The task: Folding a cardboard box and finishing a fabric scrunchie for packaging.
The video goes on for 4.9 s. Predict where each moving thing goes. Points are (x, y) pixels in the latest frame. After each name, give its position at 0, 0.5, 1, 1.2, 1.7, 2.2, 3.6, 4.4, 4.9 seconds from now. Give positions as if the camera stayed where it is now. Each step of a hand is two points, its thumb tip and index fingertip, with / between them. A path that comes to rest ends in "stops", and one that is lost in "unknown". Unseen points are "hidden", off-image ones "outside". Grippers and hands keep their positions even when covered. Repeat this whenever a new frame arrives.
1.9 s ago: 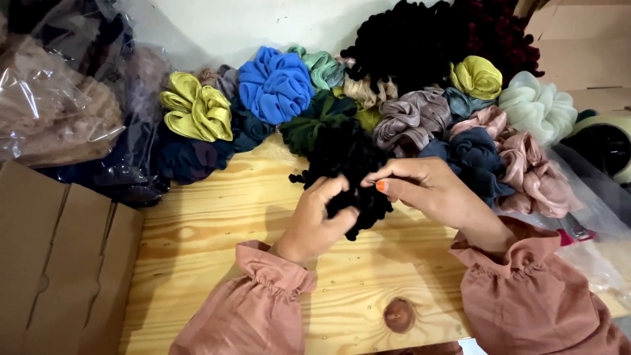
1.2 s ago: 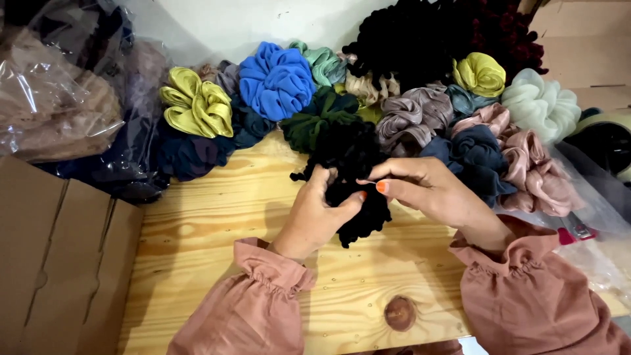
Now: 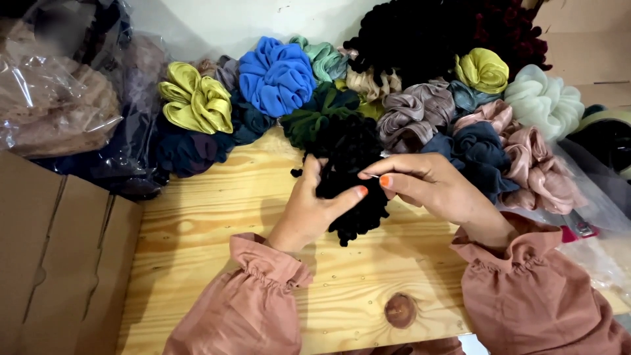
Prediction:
left hand: (353, 193)/(331, 166) (343, 189)/(331, 155) (337, 185)/(328, 153) (337, 185)/(327, 153) (336, 185)/(328, 154) (339, 185)/(331, 162) (338, 175)/(328, 167) (342, 179)/(330, 169) (343, 181)/(331, 169)

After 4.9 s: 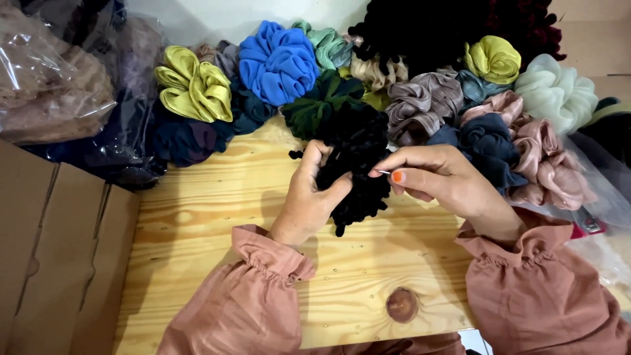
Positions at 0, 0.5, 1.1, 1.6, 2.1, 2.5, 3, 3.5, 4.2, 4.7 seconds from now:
small metal thread snips: (387, 173) (384, 178) (381, 180) (380, 181) stops
right hand: (398, 175)/(379, 175) (394, 182)/(378, 177) (389, 184)/(373, 176) (385, 183)/(369, 175) (384, 184)/(367, 177) stops

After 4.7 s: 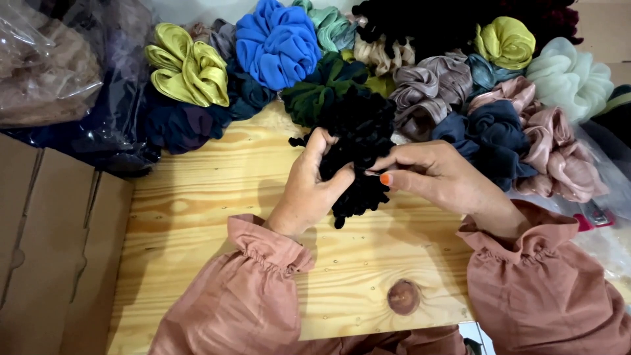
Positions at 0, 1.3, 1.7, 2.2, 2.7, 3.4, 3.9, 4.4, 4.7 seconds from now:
small metal thread snips: (380, 173) (385, 163) (384, 164) (387, 158) (385, 162) (385, 157) stops
left hand: (351, 165)/(346, 147) (352, 168)/(341, 144) (357, 172)/(349, 148) (356, 171)/(347, 147) (358, 168)/(344, 147) (348, 161)/(334, 142) (350, 160)/(332, 141) stops
right hand: (383, 176)/(371, 171) (397, 164)/(380, 167) (390, 167)/(379, 169) (396, 161)/(380, 166) (397, 163)/(381, 169) (396, 160)/(374, 154) stops

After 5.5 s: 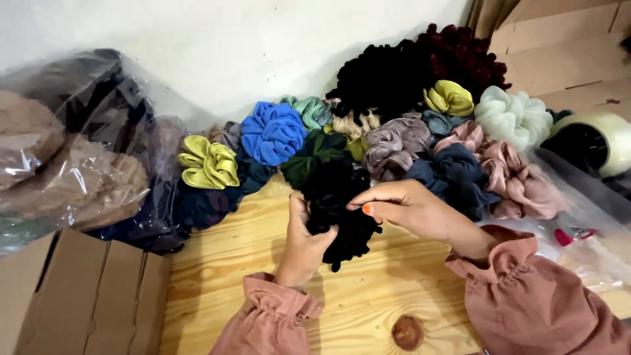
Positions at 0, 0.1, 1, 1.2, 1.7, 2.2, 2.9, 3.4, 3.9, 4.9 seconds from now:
left hand: (332, 225)/(313, 203) (334, 226)/(316, 204) (338, 232)/(324, 207) (336, 230)/(323, 205) (336, 214)/(323, 208) (337, 226)/(323, 203) (336, 221)/(327, 191) (329, 225)/(326, 192) (335, 223)/(323, 182) (337, 225)/(325, 178)
right hand: (364, 206)/(348, 201) (364, 207)/(349, 203) (365, 207)/(351, 206) (366, 208)/(352, 208) (362, 215)/(346, 215) (361, 209)/(368, 225) (359, 213)/(352, 217) (366, 209)/(352, 204) stops

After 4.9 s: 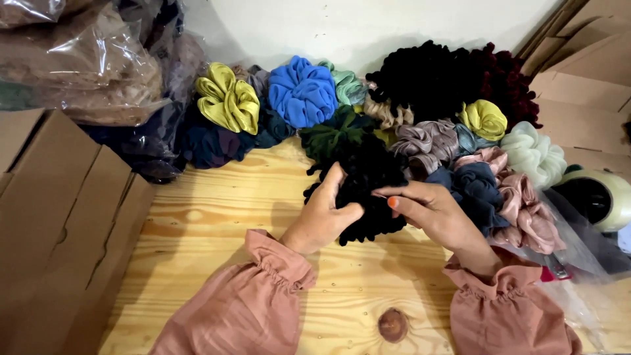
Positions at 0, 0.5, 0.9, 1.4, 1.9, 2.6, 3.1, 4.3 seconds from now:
left hand: (360, 205)/(360, 155) (369, 190)/(361, 164) (366, 185)/(358, 164) (366, 187)/(359, 166) (362, 187)/(357, 165) (363, 190)/(357, 166) (364, 189)/(358, 166) (369, 191)/(363, 168)
right hand: (395, 199)/(380, 188) (391, 199)/(376, 187) (393, 196)/(378, 186) (392, 198)/(380, 187) (392, 192)/(386, 202) (391, 198)/(379, 192) stops

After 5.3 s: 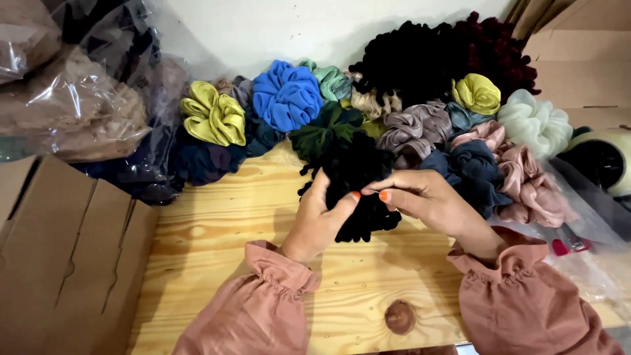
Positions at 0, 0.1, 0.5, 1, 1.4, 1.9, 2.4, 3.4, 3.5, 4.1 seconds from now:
left hand: (357, 192)/(350, 161) (359, 195)/(354, 171) (354, 187)/(356, 174) (351, 193)/(336, 173) (350, 190)/(347, 170) (356, 192)/(353, 188) (351, 187)/(350, 193) (357, 197)/(350, 185) (357, 194)/(353, 178) (355, 195)/(354, 178)
right hand: (384, 193)/(368, 185) (381, 192)/(369, 189) (381, 194)/(366, 186) (381, 193)/(382, 205) (383, 201)/(380, 207) (383, 203)/(387, 212) (381, 199)/(373, 202) (382, 200)/(368, 203) stops

